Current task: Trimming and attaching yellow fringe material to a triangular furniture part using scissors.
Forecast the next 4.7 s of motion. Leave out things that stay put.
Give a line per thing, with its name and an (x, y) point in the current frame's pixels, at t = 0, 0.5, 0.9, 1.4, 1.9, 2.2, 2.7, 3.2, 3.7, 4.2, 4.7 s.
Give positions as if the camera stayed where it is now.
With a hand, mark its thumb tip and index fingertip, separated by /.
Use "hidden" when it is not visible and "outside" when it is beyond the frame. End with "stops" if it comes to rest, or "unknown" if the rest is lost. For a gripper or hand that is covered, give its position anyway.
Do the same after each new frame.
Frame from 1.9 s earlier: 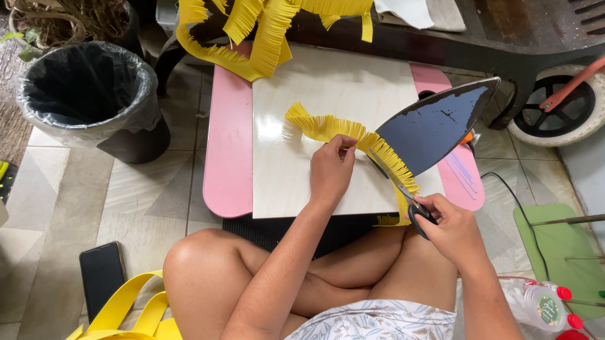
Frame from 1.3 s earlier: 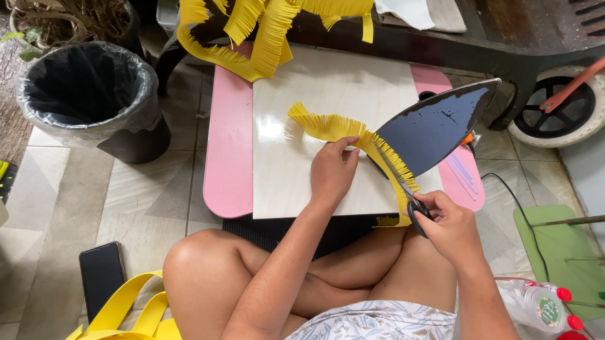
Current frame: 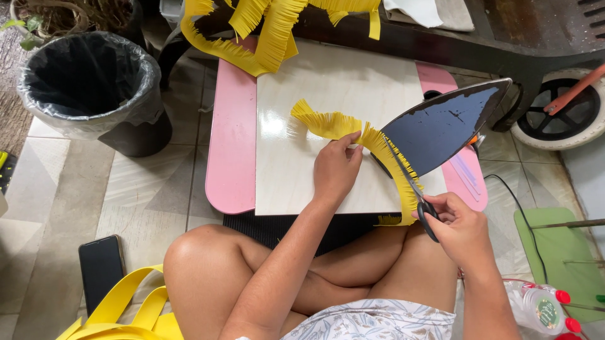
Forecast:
yellow fringed foam strip: (380, 150) (379, 152) (379, 151) (384, 152) (385, 152) (385, 152) (383, 153) (382, 154) (363, 149) (378, 162) (387, 175)
black-handled scissors: (416, 190) (412, 189) (414, 190) (411, 200) (411, 201) (413, 200) (416, 200) (420, 202) (481, 211) (449, 175) (442, 174)
left hand: (360, 150)/(355, 135) (360, 151)/(355, 136) (359, 150)/(355, 135) (359, 150)/(354, 135) (359, 151)/(354, 135) (360, 151)/(355, 136) (359, 151)/(355, 135) (359, 151)/(354, 135) (353, 145)/(340, 133) (375, 164)/(344, 130) (378, 181)/(348, 151)
right hand: (424, 217)/(425, 197) (419, 215)/(421, 197) (420, 213)/(422, 193) (424, 230)/(423, 212) (423, 230)/(423, 213) (425, 230)/(425, 213) (423, 228)/(425, 209) (422, 228)/(428, 208) (473, 235)/(484, 217) (447, 190)/(457, 183) (460, 213)/(422, 196)

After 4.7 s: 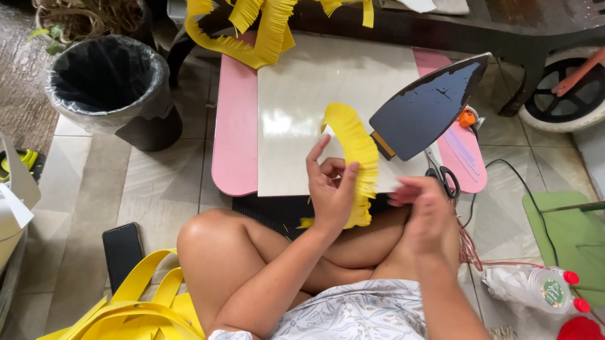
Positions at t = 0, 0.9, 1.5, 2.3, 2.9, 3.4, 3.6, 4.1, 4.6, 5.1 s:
yellow fringed foam strip: (361, 159) (321, 148) (314, 153) (317, 158) (329, 161) (332, 161) (335, 159) (328, 161) (331, 160) (340, 161)
left hand: (353, 165)/(324, 138) (313, 155)/(317, 179) (293, 152)/(302, 176) (287, 151)/(308, 171) (306, 155)/(323, 191) (312, 160)/(328, 192) (316, 161)/(331, 193) (311, 164)/(328, 195) (305, 163)/(323, 184) (322, 168)/(333, 190)
right hand: (431, 190)/(399, 178) (347, 129)/(331, 165) (350, 154)/(320, 169) (324, 176)/(329, 200) (374, 145)/(357, 191) (360, 166)/(343, 195) (369, 160)/(341, 182) (388, 147)/(358, 184) (347, 175)/(340, 192) (373, 154)/(342, 177)

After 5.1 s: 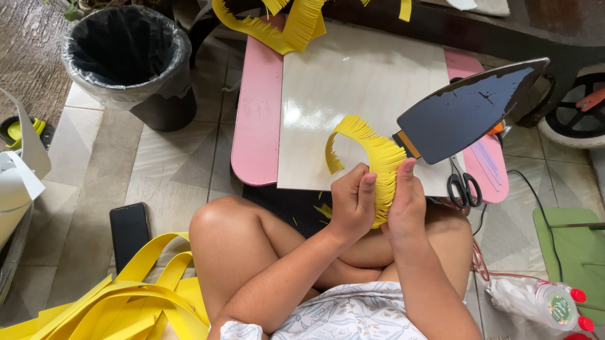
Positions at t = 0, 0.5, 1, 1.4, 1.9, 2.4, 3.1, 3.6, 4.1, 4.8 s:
yellow fringed foam strip: (384, 165) (393, 162) (383, 178) (355, 180) (376, 180) (395, 180) (450, 198) (471, 228) (462, 250) (436, 221)
left hand: (369, 172)/(373, 194) (394, 188)/(375, 195) (371, 169)/(374, 198) (323, 149)/(351, 155) (350, 154)/(373, 176) (373, 173)/(381, 206) (422, 200)/(430, 227) (469, 233)/(470, 259) (449, 239)/(460, 266) (430, 222)/(437, 241)
right hand: (420, 162)/(381, 181) (406, 165)/(387, 180) (407, 160)/(395, 176) (415, 174)/(375, 180) (403, 165)/(371, 190) (422, 168)/(394, 194) (476, 191)/(447, 223) (486, 216)/(457, 243) (495, 229)/(460, 250) (456, 207)/(433, 232)

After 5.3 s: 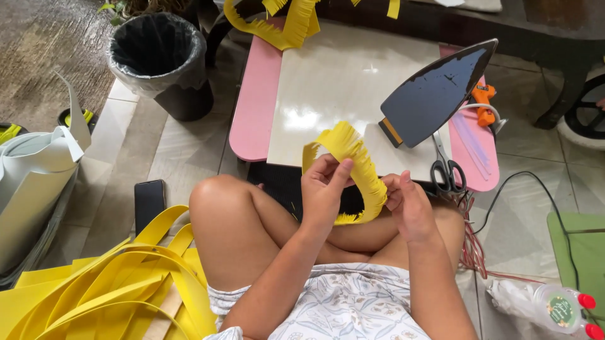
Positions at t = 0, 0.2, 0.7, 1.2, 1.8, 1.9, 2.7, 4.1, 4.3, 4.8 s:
yellow fringed foam strip: (361, 168) (341, 164) (352, 160) (369, 194) (373, 183) (378, 183) (381, 167) (382, 145) stops
black-handled scissors: (441, 157) (441, 157) (441, 157) (441, 157) (441, 157) (441, 157) (441, 157) (460, 194) (418, 213) (410, 208)
left hand: (350, 159)/(350, 161) (322, 150)/(326, 149) (347, 157)/(342, 154) (352, 160)/(351, 156) (343, 158)/(338, 153) (336, 153)/(333, 150) (361, 173)/(359, 170) (369, 143)/(366, 136) stops
right hand: (410, 169)/(375, 188) (400, 181)/(371, 180) (382, 177)/(373, 156) (363, 210)/(372, 195) (376, 197)/(380, 189) (379, 195)/(388, 183) (383, 176)/(390, 175) (463, 223)/(465, 199) (422, 240)/(423, 214) (420, 230)/(411, 216)

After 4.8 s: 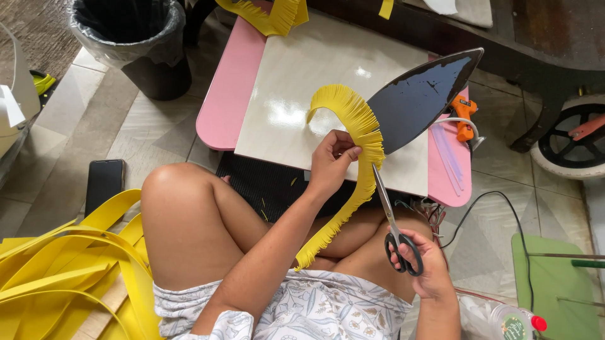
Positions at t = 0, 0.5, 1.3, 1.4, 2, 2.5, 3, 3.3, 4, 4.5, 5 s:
black-handled scissors: (392, 222) (391, 217) (399, 213) (405, 211) (410, 220) (403, 216) (417, 220) (401, 194) (402, 189) (397, 186) (401, 190)
right hand: (400, 245)/(392, 230) (399, 236)/(389, 223) (402, 234)/(402, 218) (408, 235)/(411, 218) (415, 243)/(416, 224) (410, 237)/(407, 224) (421, 246)/(423, 225) (406, 223)/(407, 198) (395, 213)/(407, 191) (395, 210)/(405, 189) (406, 218)/(409, 195)

